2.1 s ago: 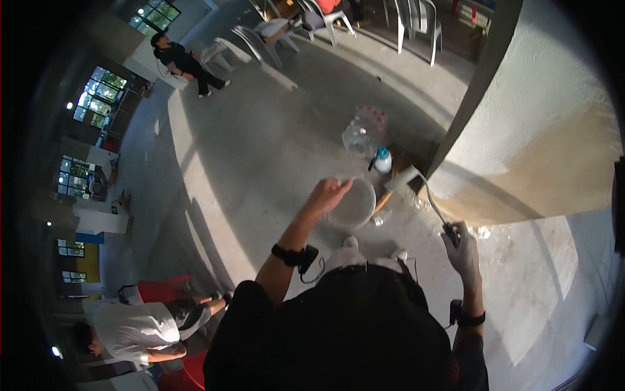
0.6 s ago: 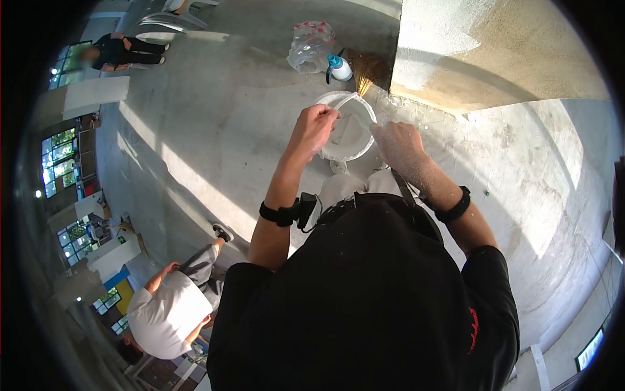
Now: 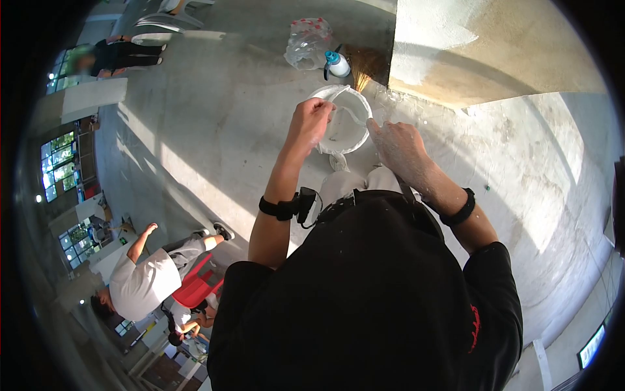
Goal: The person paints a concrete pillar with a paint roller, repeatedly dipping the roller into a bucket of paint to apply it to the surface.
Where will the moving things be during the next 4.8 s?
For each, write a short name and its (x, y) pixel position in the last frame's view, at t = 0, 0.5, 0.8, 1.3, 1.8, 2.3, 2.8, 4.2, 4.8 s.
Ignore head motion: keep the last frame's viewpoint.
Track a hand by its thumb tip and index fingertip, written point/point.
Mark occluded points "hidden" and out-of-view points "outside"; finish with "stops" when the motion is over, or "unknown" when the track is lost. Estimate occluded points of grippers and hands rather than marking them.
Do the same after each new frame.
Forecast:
white paint bucket: (341, 120) (346, 122) (343, 122) (354, 126) (359, 128) (361, 124) (357, 127) (336, 129) (339, 129)
paint roller: (355, 118) (369, 118) (371, 121) (383, 131) (390, 132) (418, 138) (457, 126) (473, 69) (479, 75)
left hand: (331, 105)/(335, 111) (332, 107)/(335, 113) (330, 107)/(332, 111) (340, 108)/(343, 112) (347, 108)/(348, 112) (345, 102)/(345, 108) (341, 104)/(338, 109) (322, 114)/(321, 118) (328, 115)/(324, 117)
right hand: (386, 143)/(383, 130) (400, 142)/(401, 132) (406, 150)/(404, 138) (408, 159)/(413, 152) (411, 161)/(417, 155) (439, 177)/(444, 170) (467, 165)/(473, 161) (446, 112)/(446, 122) (455, 118)/(456, 122)

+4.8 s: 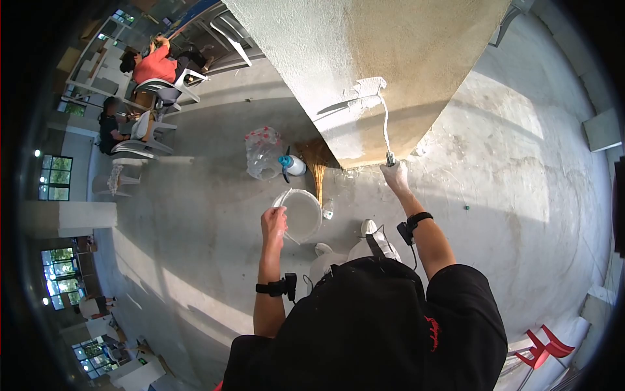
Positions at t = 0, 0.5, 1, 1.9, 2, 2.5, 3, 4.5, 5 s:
paint roller: (386, 121) (377, 97) (375, 129) (359, 70) (360, 89) (375, 134) (387, 96) (369, 54) (370, 81)
right hand: (384, 166)/(387, 169) (371, 147)/(374, 149) (376, 170)/(379, 170) (356, 127)/(357, 126) (359, 140)/(359, 139) (379, 172)/(382, 173) (382, 142)/(384, 143) (362, 107)/(363, 104) (368, 128)/(367, 125)

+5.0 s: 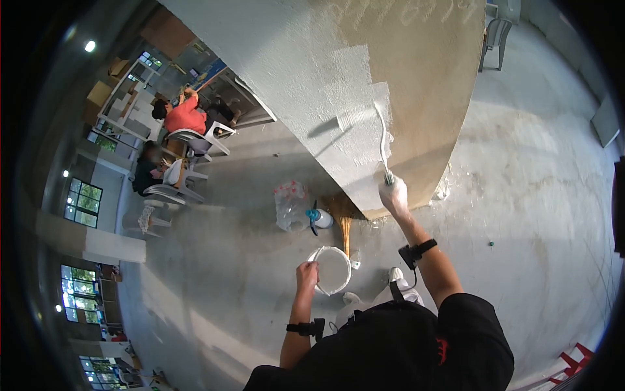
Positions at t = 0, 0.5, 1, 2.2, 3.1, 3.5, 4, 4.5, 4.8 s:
white paint bucket: (330, 270) (329, 270) (329, 273) (322, 273) (304, 271) (293, 273) stops
paint roller: (383, 138) (400, 182) (398, 168) (403, 98) (398, 131) (396, 118) outside (386, 95) (389, 159)
left hand: (317, 263)/(318, 265) (318, 264)/(316, 265) (318, 266)/(316, 268) (311, 266)/(312, 268) (295, 261)/(295, 265) (283, 263)/(285, 266) (279, 269)/(281, 270) stops
right hand: (385, 183)/(384, 180) (400, 210)/(405, 214) (397, 200)/(404, 209) (394, 146)/(403, 154) (399, 174)/(403, 176) (400, 164)/(404, 169) (355, 5)/(364, 33) (387, 142)/(390, 152) (392, 194)/(396, 201)

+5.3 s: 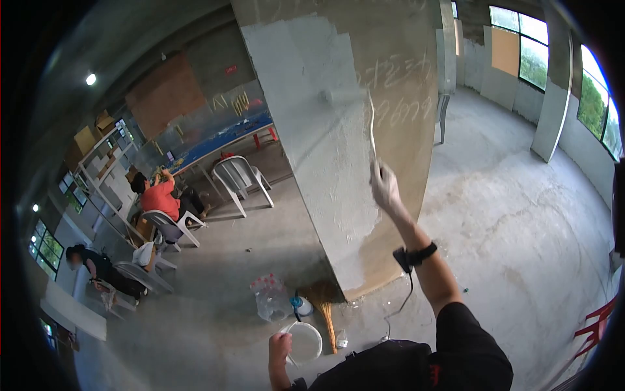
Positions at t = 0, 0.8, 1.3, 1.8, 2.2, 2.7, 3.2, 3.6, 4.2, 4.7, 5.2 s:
white paint bucket: (302, 343) (302, 339) (303, 342) (303, 344) (303, 347) (307, 347) (308, 347) (305, 349) (302, 359) (300, 347) (302, 349)
paint roller: (372, 125) (378, 196) (366, 195) (335, 77) (352, 172) (363, 236) (337, 157) (351, 204) (363, 256) (366, 182) (374, 237)
left hand: (290, 335)/(291, 338) (291, 331)/(291, 334) (292, 335)/(292, 337) (293, 338)/(293, 340) (293, 340)/(294, 343) (296, 340)/(296, 342) (298, 341)/(298, 344) (295, 343)/(295, 347) (291, 352)/(292, 356) (290, 344)/(291, 348) (292, 344)/(293, 348)
right hand: (374, 163)/(374, 173) (384, 227)/(387, 231) (374, 227)/(377, 233) (338, 116)/(343, 132) (356, 209)/(359, 214) (370, 262)/(376, 267) (344, 197)/(349, 205) (357, 237)/(361, 241) (370, 276)/(376, 284) (373, 217)/(375, 229) (382, 260)/(385, 267)

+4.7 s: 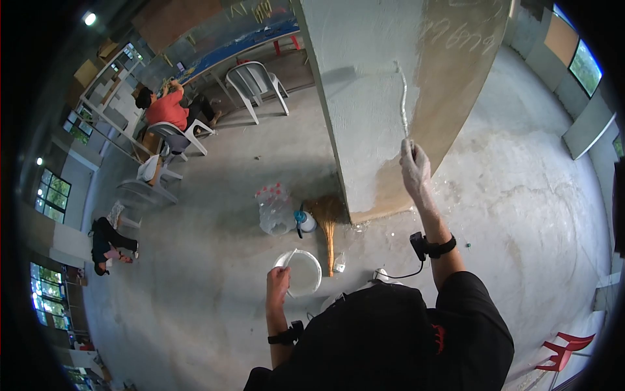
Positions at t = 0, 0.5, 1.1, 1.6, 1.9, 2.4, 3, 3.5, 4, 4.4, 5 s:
white paint bucket: (298, 273) (301, 275) (310, 268) (313, 265) (309, 267) (316, 267) (311, 273) (308, 271) (319, 269) (323, 265) (318, 273)
paint roller: (403, 102) (398, 164) (395, 169) (424, 72) (421, 91) (403, 174) (431, 81) (441, 60) (417, 166) (416, 142) (439, 103)
left hand: (288, 268)/(289, 273) (290, 269)/(291, 273) (297, 261)/(297, 263) (301, 258)/(300, 261) (300, 260)/(299, 264) (306, 261)/(305, 264) (302, 266)/(301, 270) (299, 263)/(299, 271) (309, 258)/(308, 265) (313, 257)/(311, 262) (309, 266)/(307, 272)
right hand: (405, 142)/(404, 157) (401, 192)/(402, 200) (402, 193)/(405, 206) (434, 115)/(424, 125) (428, 130)/(420, 142) (408, 198)/(406, 209) (431, 118)/(422, 131) (443, 99)/(434, 113) (422, 190)/(419, 203) (426, 172)/(424, 186) (444, 139)/(438, 153)

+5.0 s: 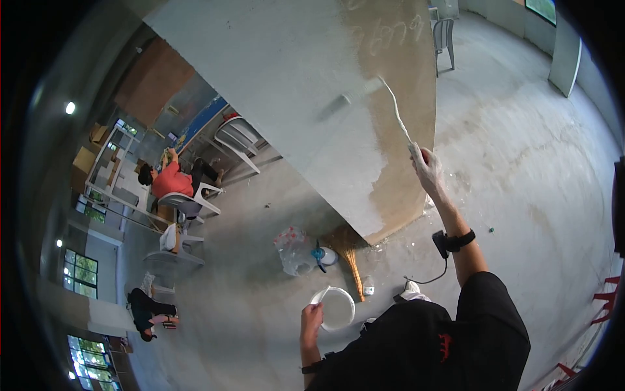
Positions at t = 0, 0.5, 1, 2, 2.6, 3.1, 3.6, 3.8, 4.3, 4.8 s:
white paint bucket: (333, 308) (335, 300) (351, 291) (346, 314) (340, 321) (369, 330) (371, 323) (357, 328) (348, 344) (349, 326)
paint roller: (396, 111) (411, 182) (389, 134) (389, 176) (385, 190) (392, 216) (387, 210) (388, 212) (378, 163) (306, 39)
left hand: (322, 303)/(323, 309) (327, 295)/(327, 300) (340, 287)/(340, 292) (338, 312)/(339, 318) (341, 314)/(342, 319) (360, 332)/(365, 337) (364, 326)/(368, 332) (356, 330)/(359, 338) (346, 339)/(349, 345) (342, 322)/(342, 328)
right hand: (414, 147)/(414, 162) (422, 202)/(427, 214) (406, 169)/(407, 184) (401, 200)/(405, 213) (397, 208)/(398, 218) (399, 230)/(401, 239) (392, 223)/(396, 232) (391, 217)/(394, 225) (404, 175)/(405, 189) (344, 72)/(347, 94)

